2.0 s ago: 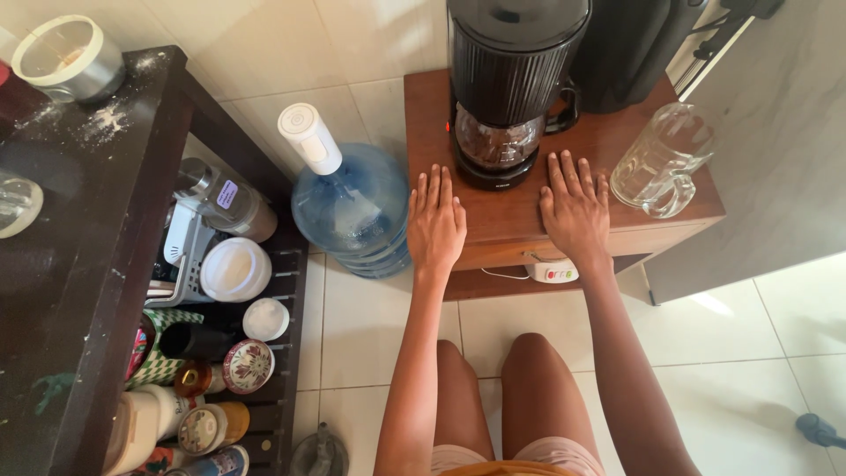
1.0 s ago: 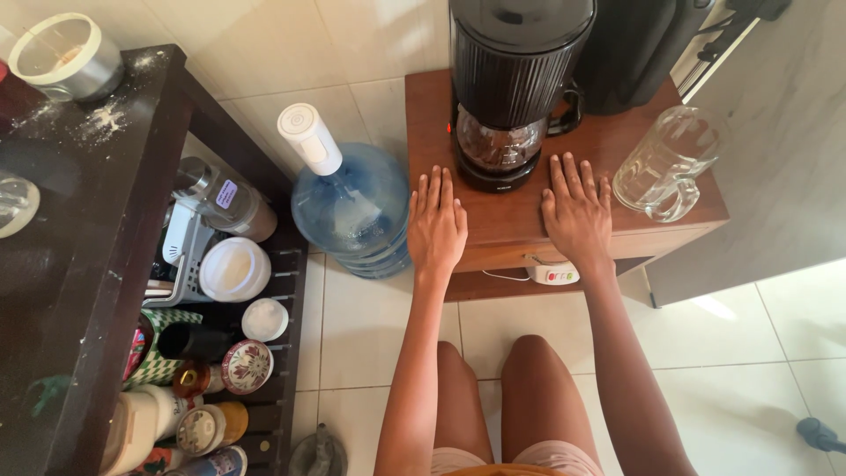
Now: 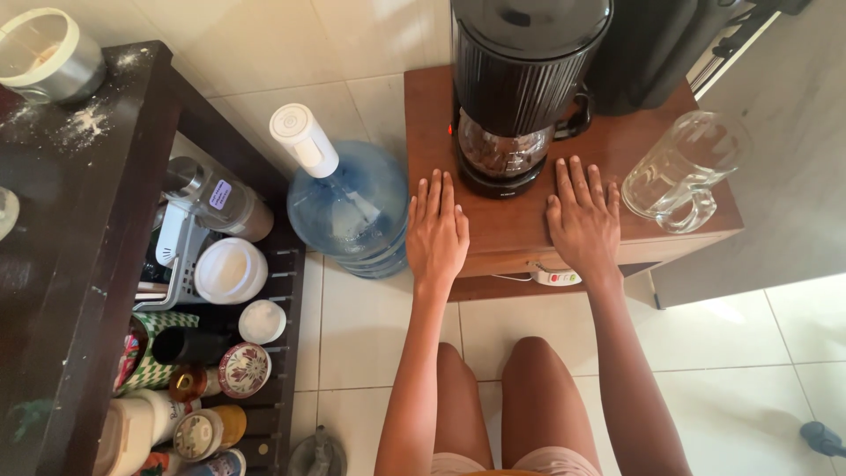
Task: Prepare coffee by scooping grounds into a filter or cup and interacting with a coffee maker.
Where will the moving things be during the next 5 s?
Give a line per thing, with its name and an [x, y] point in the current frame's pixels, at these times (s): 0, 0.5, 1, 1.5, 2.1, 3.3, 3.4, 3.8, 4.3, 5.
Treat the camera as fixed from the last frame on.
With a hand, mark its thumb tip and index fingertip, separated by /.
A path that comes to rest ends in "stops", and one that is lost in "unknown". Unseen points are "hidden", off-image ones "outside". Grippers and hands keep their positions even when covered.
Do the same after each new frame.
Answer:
left hand: [455, 206]/[444, 174] [456, 205]/[445, 173] [456, 203]/[444, 172] [456, 204]/[444, 173] [456, 204]/[443, 174] [451, 181]/[431, 126] [452, 181]/[430, 126] [452, 183]/[432, 129] [452, 183]/[429, 136] [461, 199]/[444, 164]

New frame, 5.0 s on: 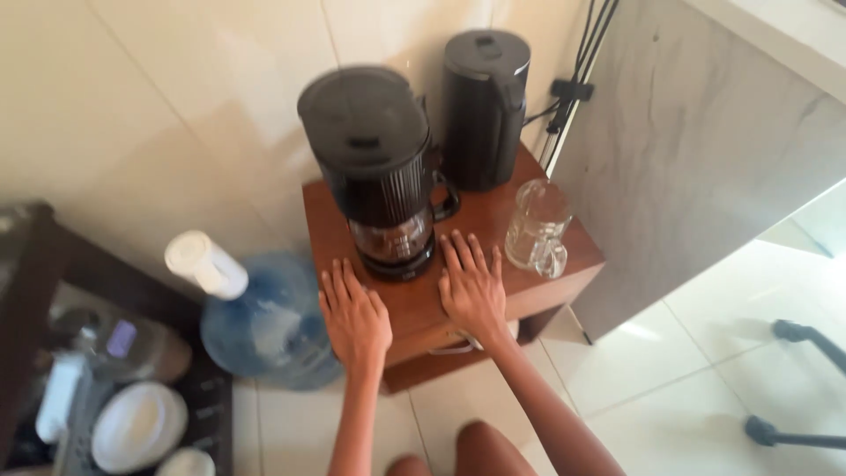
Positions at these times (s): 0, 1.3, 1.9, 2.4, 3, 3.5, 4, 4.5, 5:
large clear glass mug: [538, 227] [538, 227] [538, 227] [538, 227] [538, 227] [538, 227] [539, 248] [502, 260] outside
left hand: [368, 288]/[345, 260] [375, 308]/[348, 274] outside/[217, 411] unknown
right hand: [448, 272]/[450, 235] [440, 278]/[438, 243] [426, 422]/[403, 352] outside [575, 239]/[557, 238] [559, 280]/[560, 287] [538, 296]/[540, 298] [542, 290]/[542, 300] [111, 468]/outside

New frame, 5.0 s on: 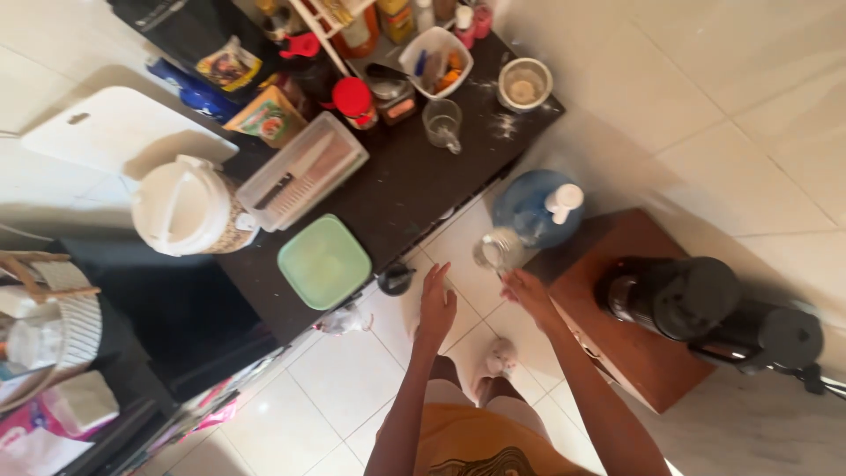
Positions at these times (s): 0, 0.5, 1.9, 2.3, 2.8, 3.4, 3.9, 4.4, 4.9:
large clear glass mug: [498, 250] [418, 193] [408, 190] stops
left hand: [448, 291]/[447, 263] [377, 249]/[376, 223] [581, 334]/[602, 325] [655, 337]/[676, 325] [691, 341]/[729, 305] [656, 333]/[727, 304] [662, 330]/[732, 294] [662, 335]/[718, 306] [623, 335]/[645, 310]
right hand: [506, 277]/[503, 283] [432, 214]/[429, 221] [616, 400]/[612, 387] [613, 413]/[608, 399] [615, 436]/[609, 422] [602, 416]/[595, 406] [558, 431]/[550, 425] [609, 409]/[601, 402] [678, 381]/[680, 370]

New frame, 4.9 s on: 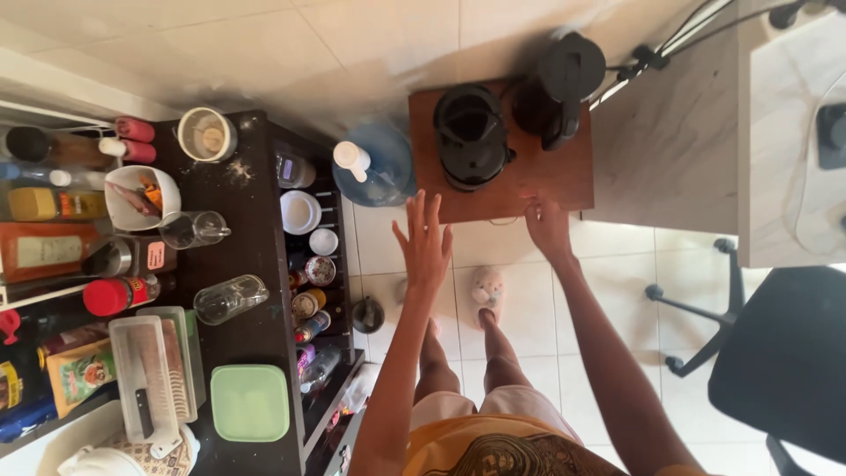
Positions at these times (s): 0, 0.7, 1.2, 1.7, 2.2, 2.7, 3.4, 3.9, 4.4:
left hand: [448, 228]/[435, 197] [402, 234]/[370, 196] [382, 275]/[352, 237] [385, 268]/[349, 228] [391, 267]/[351, 227] [379, 279]/[353, 242] [375, 289]/[347, 252] [375, 290]/[348, 254] [392, 279]/[393, 284]
right hand: [532, 204]/[526, 194] [502, 239]/[507, 203] [493, 261]/[497, 228] [489, 263]/[495, 225] [506, 264]/[512, 227] [494, 264]/[500, 228] [509, 267]/[515, 234] [516, 266]/[508, 245] [549, 289]/[550, 270]

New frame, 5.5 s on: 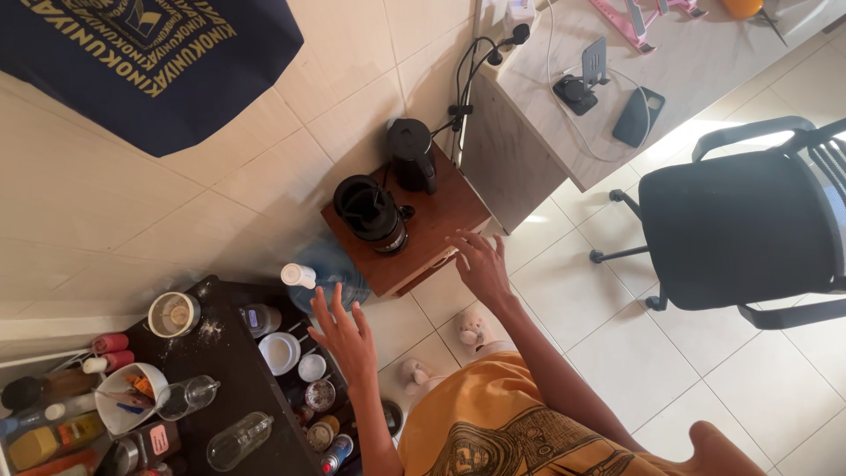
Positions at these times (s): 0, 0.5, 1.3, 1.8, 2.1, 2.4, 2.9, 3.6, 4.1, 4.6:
glass coffee carafe with black handle: [389, 241] [389, 241] hidden hidden [399, 230] [397, 230] [396, 232] [399, 238] [396, 244] [403, 259]
left hand: [355, 304]/[340, 285] [355, 314]/[338, 297] [379, 245]/[357, 228] [393, 237]/[367, 209] [395, 233]/[361, 197] [391, 234]/[358, 177] [390, 235]/[358, 177] [378, 230]/[335, 213] [382, 330]/[353, 330] [370, 323]/[343, 322]
right hand: [459, 257]/[449, 239] [457, 255]/[447, 244] [429, 220]/[424, 210] [418, 218]/[403, 198] [417, 233]/[412, 223] [409, 240]/[408, 234] [405, 245]/[406, 242] [418, 250]/[417, 252] [420, 251]/[420, 253] [431, 261]/[438, 265]

